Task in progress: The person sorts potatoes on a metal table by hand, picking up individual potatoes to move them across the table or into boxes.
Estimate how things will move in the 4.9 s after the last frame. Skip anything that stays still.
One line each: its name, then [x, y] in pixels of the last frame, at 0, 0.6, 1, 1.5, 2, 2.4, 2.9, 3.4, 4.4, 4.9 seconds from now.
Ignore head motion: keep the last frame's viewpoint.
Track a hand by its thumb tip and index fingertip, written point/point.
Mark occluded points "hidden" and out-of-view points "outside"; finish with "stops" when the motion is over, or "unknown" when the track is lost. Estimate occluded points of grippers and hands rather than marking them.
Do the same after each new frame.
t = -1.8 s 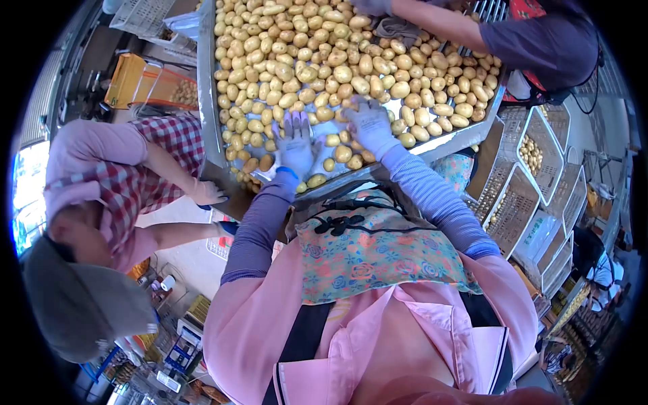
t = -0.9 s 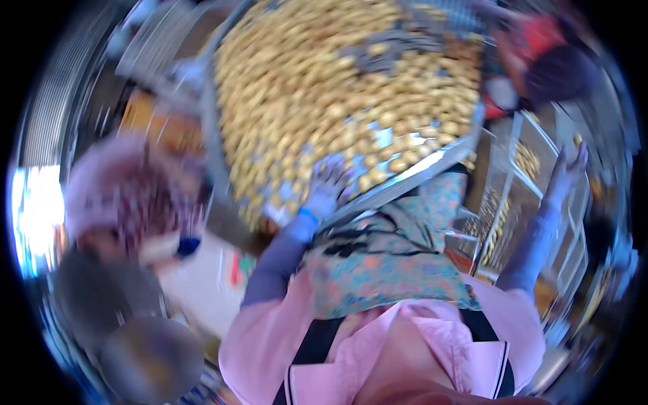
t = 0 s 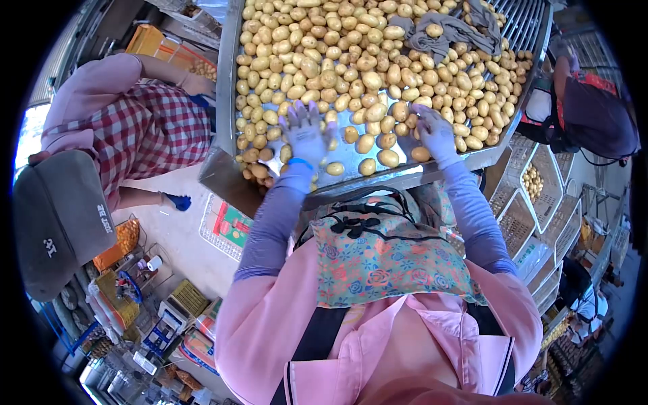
small yellow potato: [412, 120] [402, 137] [457, 232] hidden hidden hidden hidden hidden hidden hidden
handful of yellow potatoes: hidden hidden hidden hidden hidden [398, 110] [427, 150] [441, 166] [521, 196] hidden
left hand: [335, 128]/[321, 103] [323, 123]/[309, 99] [358, 160]/[364, 133] [358, 164]/[361, 138] [352, 131]/[340, 114] [361, 60]/[361, 49] [420, 132]/[419, 104] [395, 109]/[408, 78] [461, 177]/[476, 148] [443, 195]/[456, 164]
right hand: [418, 122]/[414, 105] [399, 141]/[395, 128] [464, 233]/[462, 228] [396, 160]/[394, 139] [380, 63]/[385, 51] [394, 111]/[397, 93] [449, 135]/[426, 128] [461, 155]/[445, 148] [537, 209]/[534, 186] [468, 179]/[463, 169]

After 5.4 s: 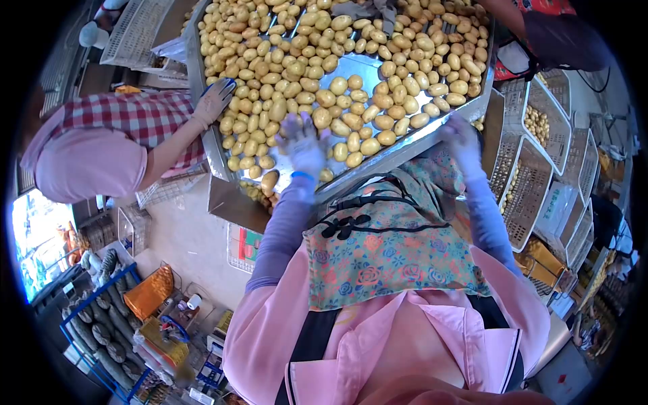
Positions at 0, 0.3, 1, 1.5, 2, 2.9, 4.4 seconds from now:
left hand: [327, 135]/[306, 116] [309, 175]/[301, 155] [340, 131]/[324, 108] [306, 158]/[283, 142] [330, 142]/[313, 120] [393, 164]/[399, 140] [329, 139]/[313, 116]
right hand: [452, 132]/[456, 117] [374, 142]/[367, 114] [388, 121]/[378, 104] [335, 169]/[318, 166] [382, 103]/[368, 84] [435, 160]/[434, 144] [377, 76]/[375, 71]

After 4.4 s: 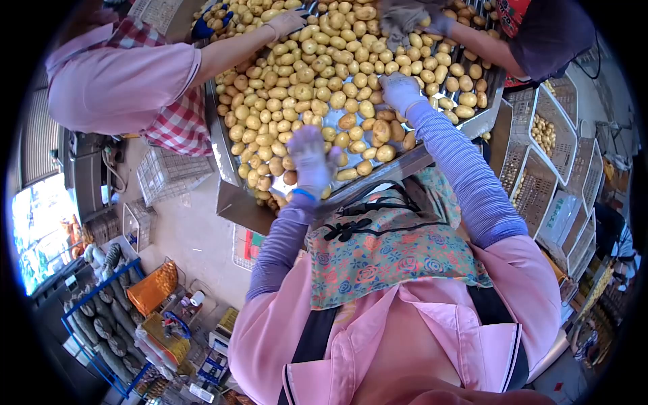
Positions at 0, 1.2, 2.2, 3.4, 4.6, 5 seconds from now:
left hand: [338, 149]/[323, 127] [338, 170]/[341, 149] [344, 169]/[335, 143] [324, 173]/[314, 153] [369, 165]/[363, 137] [284, 151]/[265, 137]
right hand: [387, 87]/[385, 81] [464, 178]/[465, 164] [429, 112]/[433, 96] [353, 131]/[347, 116] [503, 124]/[513, 115] [355, 169]/[344, 152]

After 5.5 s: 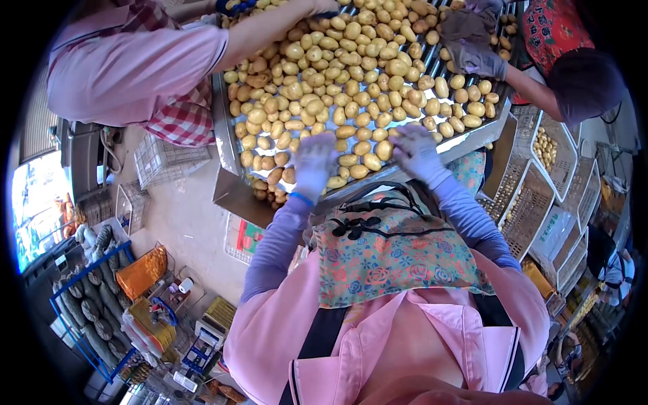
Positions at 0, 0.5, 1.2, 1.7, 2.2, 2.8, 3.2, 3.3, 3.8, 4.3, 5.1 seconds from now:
round yellow potato: hidden hidden [396, 84] [517, 137] hidden hidden hidden hidden hidden hidden hidden
left hand: [331, 153]/[323, 131] [399, 155]/[396, 131] [359, 173]/[362, 153] [355, 117]/[330, 97] [371, 157]/[365, 129] [348, 147]/[338, 121] [367, 137]/[360, 112] [355, 151]/[350, 126] [350, 133]/[334, 110] [328, 166]/[317, 142] [333, 162]/[332, 142]
right hand: [402, 143]/[399, 130] [422, 148]/[413, 135] [391, 91]/[393, 73] [517, 140]/[529, 132] [556, 140]/[567, 132] [425, 81]/[423, 63] [421, 63]/[412, 43] [427, 65]/[426, 44] [461, 110]/[467, 91] [354, 173]/[341, 162] [361, 146]/[353, 127]

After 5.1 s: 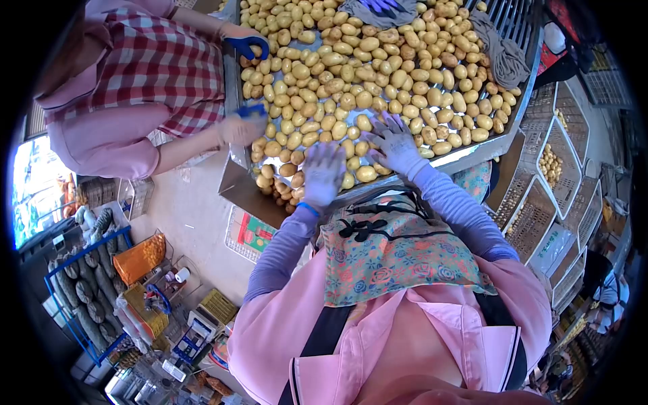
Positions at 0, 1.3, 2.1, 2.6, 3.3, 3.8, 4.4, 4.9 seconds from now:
left hand: [344, 163]/[345, 143] [349, 179]/[351, 156] [389, 155]/[386, 129] [349, 161]/[338, 138] [321, 175]/[318, 155] [335, 139]/[331, 113] [315, 177]/[306, 154] [356, 112]/[355, 94]
right hand: [373, 150]/[367, 130] [420, 151]/[415, 138] [465, 174]/[466, 156] [371, 177]/[358, 169] [383, 153]/[372, 136] [398, 167]/[390, 162] [387, 167]/[374, 146] [385, 167]/[379, 153]

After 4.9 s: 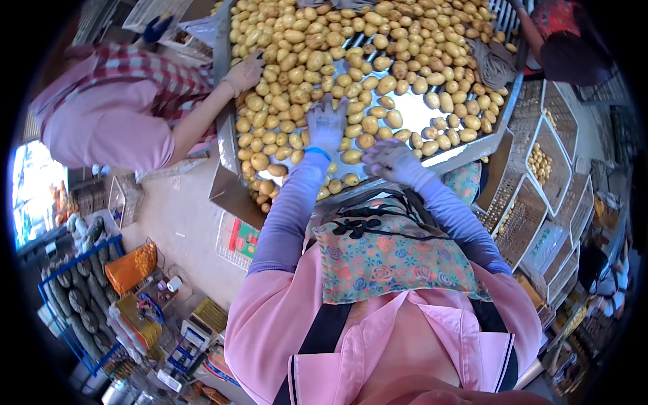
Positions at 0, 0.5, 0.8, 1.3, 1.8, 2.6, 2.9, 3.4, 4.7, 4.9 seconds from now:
small yellow potato: hidden hidden hidden hidden hidden [425, 160] [554, 205] hidden hidden hidden
oval brownish potato: hidden hidden hidden hidden hidden hidden hidden hidden [387, 115] [439, 138]
left hand: [345, 116]/[344, 98] [355, 177]/[363, 158] [315, 132]/[299, 113] [296, 165]/[280, 142] [357, 151]/[354, 126] [411, 154]/[412, 136] [305, 184]/[307, 162] [329, 183]/[329, 161] [368, 135]/[368, 108] [363, 131]/[364, 103]
right hand: [374, 170]/[368, 156] [511, 184]/[511, 175] [494, 163]/[505, 152] [351, 174]/[338, 153] [376, 113]/[374, 90] [445, 150]/[431, 139] [545, 209]/[540, 197] [400, 162]/[394, 130] [385, 125]/[386, 109] [446, 127]/[432, 130]

